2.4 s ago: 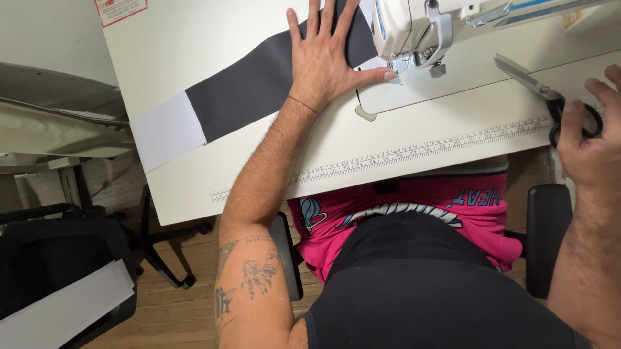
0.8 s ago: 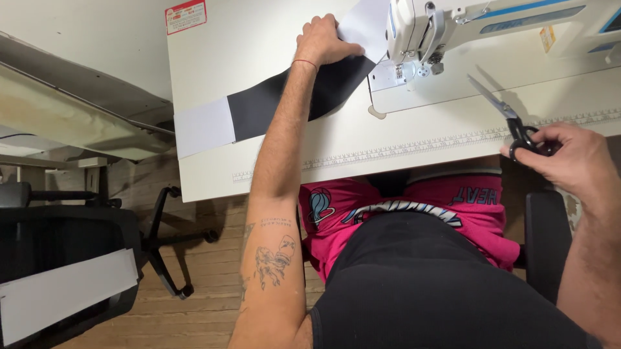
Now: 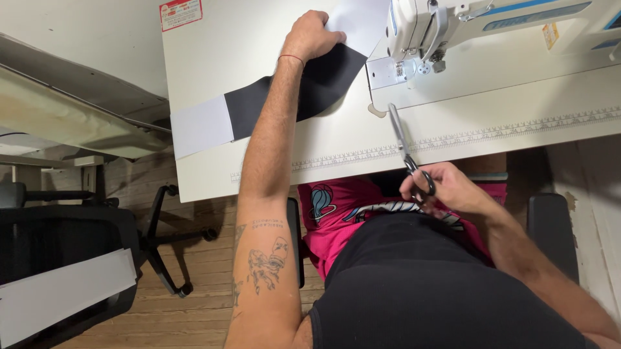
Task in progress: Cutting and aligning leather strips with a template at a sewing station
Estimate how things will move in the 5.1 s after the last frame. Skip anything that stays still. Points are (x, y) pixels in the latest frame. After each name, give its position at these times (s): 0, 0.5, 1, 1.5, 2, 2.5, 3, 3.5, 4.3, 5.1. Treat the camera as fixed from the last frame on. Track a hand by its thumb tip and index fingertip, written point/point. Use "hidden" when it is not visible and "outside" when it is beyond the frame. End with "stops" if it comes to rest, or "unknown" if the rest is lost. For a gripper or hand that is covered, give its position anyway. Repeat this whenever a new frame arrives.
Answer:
black leather strip with white ends: (303, 93) (290, 99) (290, 115) (286, 124) (285, 124) (282, 133) (258, 176) (284, 169) (260, 158) (281, 168)
black-handled scissors: (405, 153) (382, 124) (357, 117) (359, 122) (358, 123) (477, 108) (476, 114) (474, 122) (473, 110) (426, 173)
left hand: (341, 39)/(322, 35) (322, 43)/(303, 48) (319, 66)/(306, 69) (319, 82)/(310, 85) (319, 83)/(312, 87) (304, 121)/(294, 96) (287, 177)/(279, 168) (266, 158)/(265, 146) (325, 128)/(331, 126) (349, 140)/(349, 142)
right hand: (415, 176)/(405, 196) (393, 136)/(376, 170) (362, 122)/(353, 160) (359, 136)/(354, 171) (357, 138)/(358, 168) (474, 140)/(498, 134) (444, 146)/(437, 128) (320, 158)/(324, 137) (478, 121)/(492, 111) (455, 201)/(446, 218)

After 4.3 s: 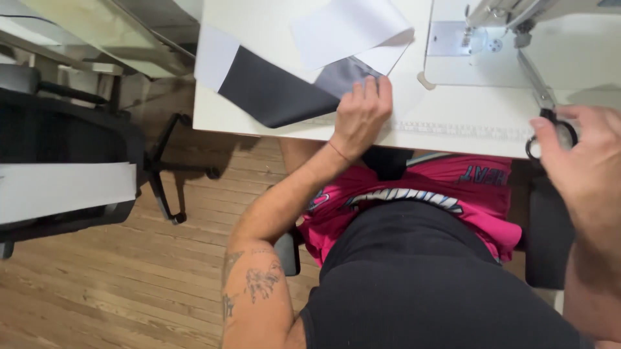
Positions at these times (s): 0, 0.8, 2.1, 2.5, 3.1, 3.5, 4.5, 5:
black leather strip with white ends: (291, 100) (311, 116) (314, 115) (315, 116) (317, 110) (318, 114) (302, 85) (268, 130)
black-handled scissors: (545, 104) (470, 160) (423, 152) (422, 153) (462, 112) (425, 73) hidden hidden
left hand: (370, 84)/(377, 85) (394, 104)/(393, 107) (406, 108)/(400, 111) (404, 110)/(399, 111) (401, 113)/(397, 115) (313, 57)/(298, 16) (219, 184)/(223, 176) (183, 193)/(178, 183)
right hand: (542, 119)/(562, 112) (493, 197)/(471, 213) (439, 167)/(430, 197) (440, 171)/(431, 198) (429, 144)/(430, 109) (407, 114)/(410, 99) unknown

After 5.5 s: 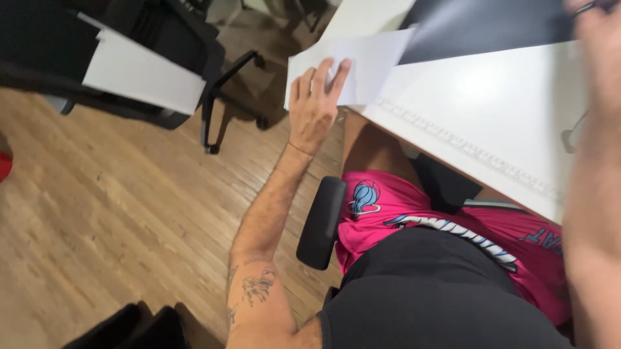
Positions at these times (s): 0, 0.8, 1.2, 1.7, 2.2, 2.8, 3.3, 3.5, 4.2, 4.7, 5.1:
black leather strip with white ends: (505, 21) (493, 54) (498, 45) (486, 53) (475, 56) (470, 55) (478, 69) (478, 64) (465, 47) (475, 68) (466, 56)
black-handled scissors: (594, 6) (520, 57) (505, 51) (508, 70) (391, 111) (392, 104) (497, 102) (502, 86) (479, 59) (499, 98) (448, 165)
left hand: (325, 76)/(343, 62) (397, 89)/(393, 68) (403, 63)/(396, 67) (398, 60)/(396, 60) (392, 57)/(394, 61) (395, 66)/(392, 70) (377, 38)/(384, 41) outside (366, 51)/(386, 59) (384, 76)/(389, 81) (383, 101)/(392, 86)
right hand: (552, 7)/(583, 13) (477, 75)/(487, 60) (464, 79)/(485, 84) (468, 94)/(473, 95) (397, 121)/(382, 167) (397, 109)/(375, 153) (463, 92)/(450, 106) (481, 74)/(469, 87) (435, 72)/(451, 75) (460, 96)/(486, 101) (421, 178)/(456, 185)

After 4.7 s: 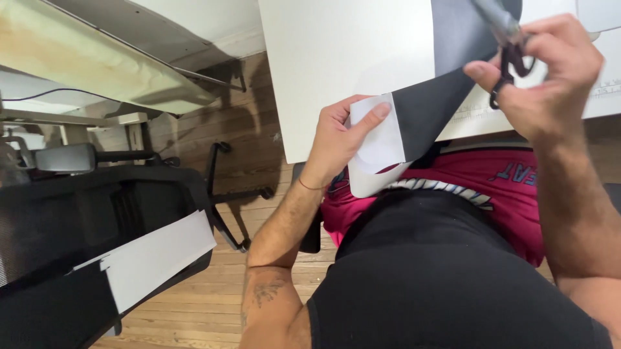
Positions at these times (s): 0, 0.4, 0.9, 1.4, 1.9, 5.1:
black leather strip with white ends: (466, 34) (465, 39) (458, 43) (457, 48) (445, 50) outside
black-handled scissors: (509, 39) (501, 129) (515, 134) (513, 142) (517, 140) hidden
left hand: (384, 107)/(389, 105) (407, 132)/(407, 116) (388, 126)/(409, 117) (375, 127)/(412, 119) (389, 122)/(414, 119) outside
right hand: (464, 63)/(497, 50) (484, 158)/(527, 141) (533, 165)/(560, 152) (536, 169)/(559, 160) (527, 179)/(562, 163) unknown

